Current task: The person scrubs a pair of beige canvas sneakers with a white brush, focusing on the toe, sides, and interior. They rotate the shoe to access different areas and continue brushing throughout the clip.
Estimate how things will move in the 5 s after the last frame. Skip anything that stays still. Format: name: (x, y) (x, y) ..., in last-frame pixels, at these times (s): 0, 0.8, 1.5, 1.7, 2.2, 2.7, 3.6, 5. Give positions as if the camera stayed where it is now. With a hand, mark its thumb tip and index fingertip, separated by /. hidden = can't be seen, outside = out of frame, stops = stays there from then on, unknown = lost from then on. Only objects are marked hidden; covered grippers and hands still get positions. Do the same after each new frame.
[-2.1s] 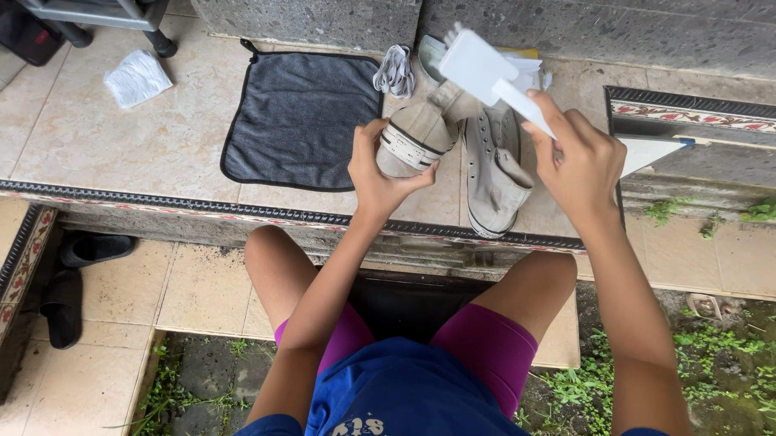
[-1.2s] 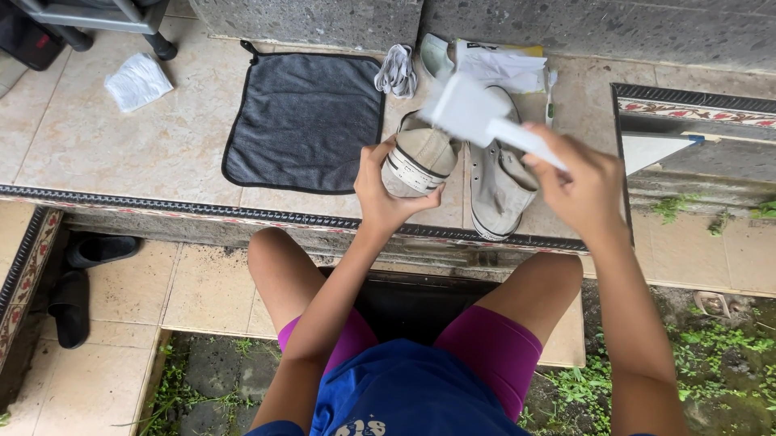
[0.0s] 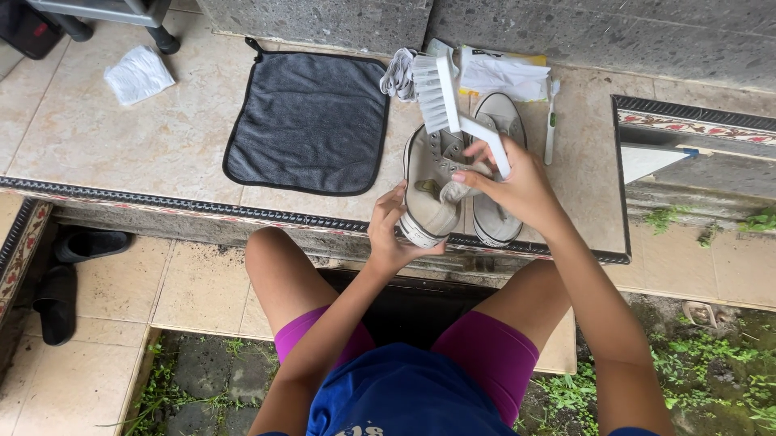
white scrub brush: (461, 119) (440, 112) (455, 109) (498, 82) (489, 105) (484, 116) (492, 140) (481, 113)
beige canvas sneaker: (433, 185) (419, 179) (421, 174) (425, 168) (419, 169) (421, 172) stops
left hand: (449, 235)/(405, 210) (426, 237)/(389, 197) (414, 187)/(422, 164) (423, 179)/(427, 163) (422, 174)/(422, 171) (455, 190)/(453, 147) (427, 173)/(434, 149) (419, 160)/(424, 134)
right hand: (459, 178)/(481, 163) (422, 180)/(449, 166) (451, 150)/(456, 149) (526, 101)/(488, 133) (504, 112)/(500, 102) (496, 125)/(483, 116) (497, 148)/(489, 143) (489, 119)/(479, 108)

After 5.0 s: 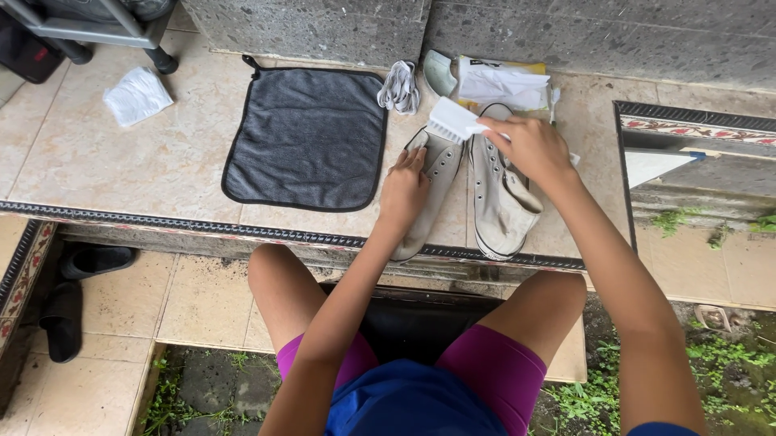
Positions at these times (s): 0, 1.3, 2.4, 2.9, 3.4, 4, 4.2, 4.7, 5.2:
white scrub brush: (480, 128) (487, 172) (491, 155) (484, 160) (482, 158) (487, 143) (488, 139) (483, 172) (484, 127)
left hand: (420, 176)/(425, 149) (417, 173)/(426, 151) (435, 182)/(427, 173) (437, 171)/(428, 176) (437, 169)/(429, 174) (438, 168)/(430, 174) (438, 168)/(430, 172) (438, 171)/(428, 173) (433, 176)/(423, 172)
right hand: (489, 135)/(478, 124) (497, 176)/(487, 167) (503, 165)/(502, 152) (495, 168)/(497, 158) (489, 166)/(490, 158) (489, 152)/(496, 147) (490, 148)/(497, 140) (489, 177)/(492, 170) (485, 134)/(489, 128)

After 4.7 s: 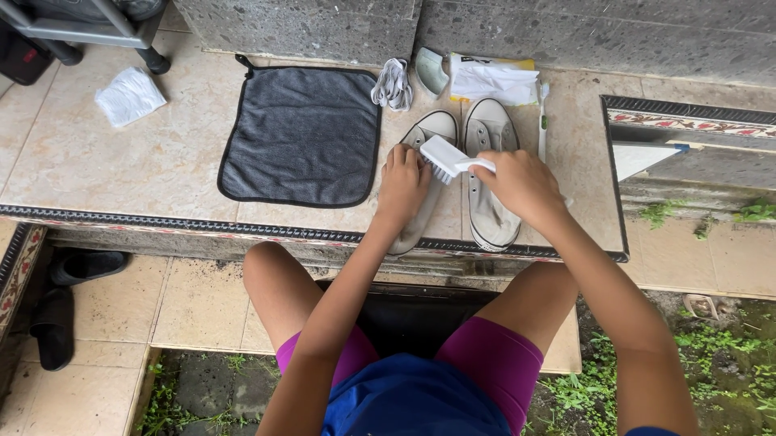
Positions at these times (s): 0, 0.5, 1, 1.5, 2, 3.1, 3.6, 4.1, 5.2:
white scrub brush: (470, 165) (471, 121) (482, 119) (431, 116) (413, 136) (454, 174) (431, 146) (395, 156) (381, 163)
left hand: (427, 166)/(417, 168) (423, 171)/(413, 167) (395, 170)/(392, 185) (400, 166)/(403, 170) (398, 169)/(404, 171) (362, 183)/(368, 181) (376, 188)/(371, 184) (372, 199)/(370, 194) (375, 194)/(375, 192)
right hand: (477, 169)/(480, 163) (472, 129)/(476, 122) (484, 122)/(485, 116) (454, 123)/(457, 138) (414, 182)/(426, 158) (459, 212)/(466, 195) (413, 199)/(446, 170) (378, 205)/(403, 174) (387, 210)/(400, 170)

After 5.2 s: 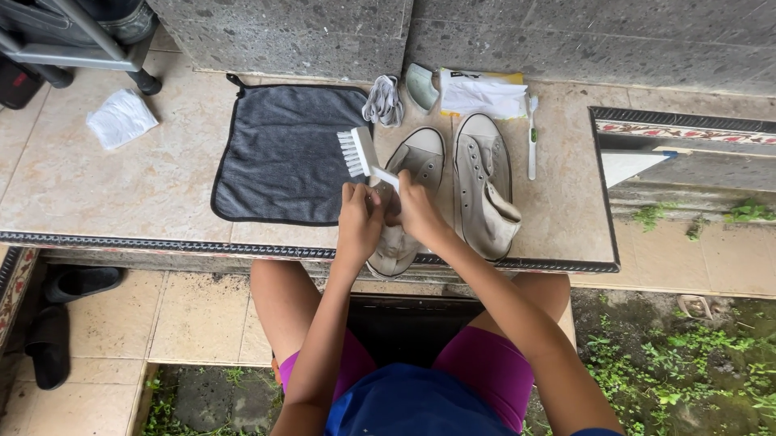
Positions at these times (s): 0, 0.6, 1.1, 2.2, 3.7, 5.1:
white scrub brush: (381, 174) (379, 183) (388, 181) (460, 65) (455, 156) (448, 197)
left hand: (376, 206)/(376, 205) (379, 210)/(380, 205) (378, 208)/(382, 201) (399, 208)/(410, 204) (422, 201)/(424, 185) (405, 213)/(411, 176)
right hand: (387, 221)/(400, 180) (408, 227)/(397, 196) (396, 230)/(403, 198) (444, 109)/(461, 83) (479, 158)/(482, 180) (471, 211)/(466, 204)

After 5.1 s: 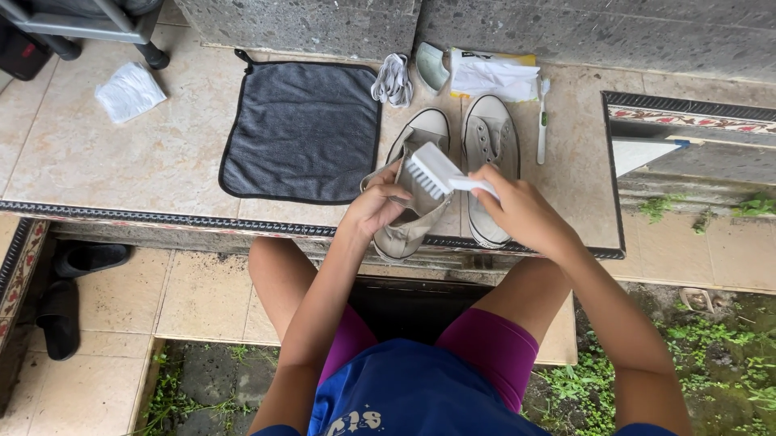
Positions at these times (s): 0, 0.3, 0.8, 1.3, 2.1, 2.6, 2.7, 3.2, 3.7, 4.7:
white scrub brush: (456, 183) (455, 167) (452, 112) (451, 166) (452, 166) (451, 135) (448, 127) (461, 159) (454, 153) (434, 183)
left hand: (411, 199)/(418, 162) (413, 207)/(423, 162) (416, 214)/(425, 169) (408, 208)/(421, 174) (409, 206)/(421, 166) (411, 205)/(422, 165) (411, 206)/(423, 166) (409, 207)/(420, 167) (417, 188)/(420, 173) (411, 213)/(422, 175)
right hand: (480, 198)/(474, 190) (474, 180)/(472, 173) (460, 124)/(461, 111) (468, 177)/(468, 179) (462, 179)/(466, 173) (456, 150)/(456, 136) (458, 143)/(458, 126) (529, 183)/(465, 161) (458, 172)/(455, 167) (436, 202)/(428, 205)

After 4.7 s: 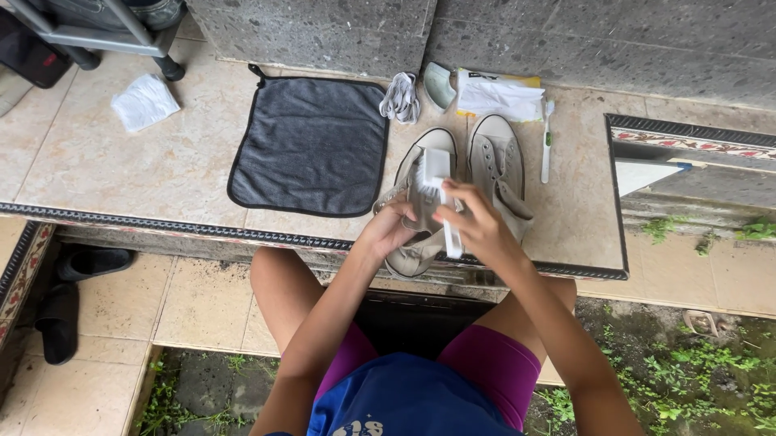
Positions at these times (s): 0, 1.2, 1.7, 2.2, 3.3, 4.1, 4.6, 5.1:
white scrub brush: (443, 194) (437, 202) (436, 161) (444, 200) (449, 160) (452, 202) (441, 169) (434, 147)
left hand: (418, 222)/(429, 186) (420, 217)/(428, 172) stops
right hand: (443, 212)/(436, 215) (431, 227)/(431, 223) (432, 175)/(435, 170) (437, 228)/(441, 223) (451, 179)/(452, 176) (449, 235)/(451, 235) (437, 188)/(438, 183) (427, 186)/(427, 182)

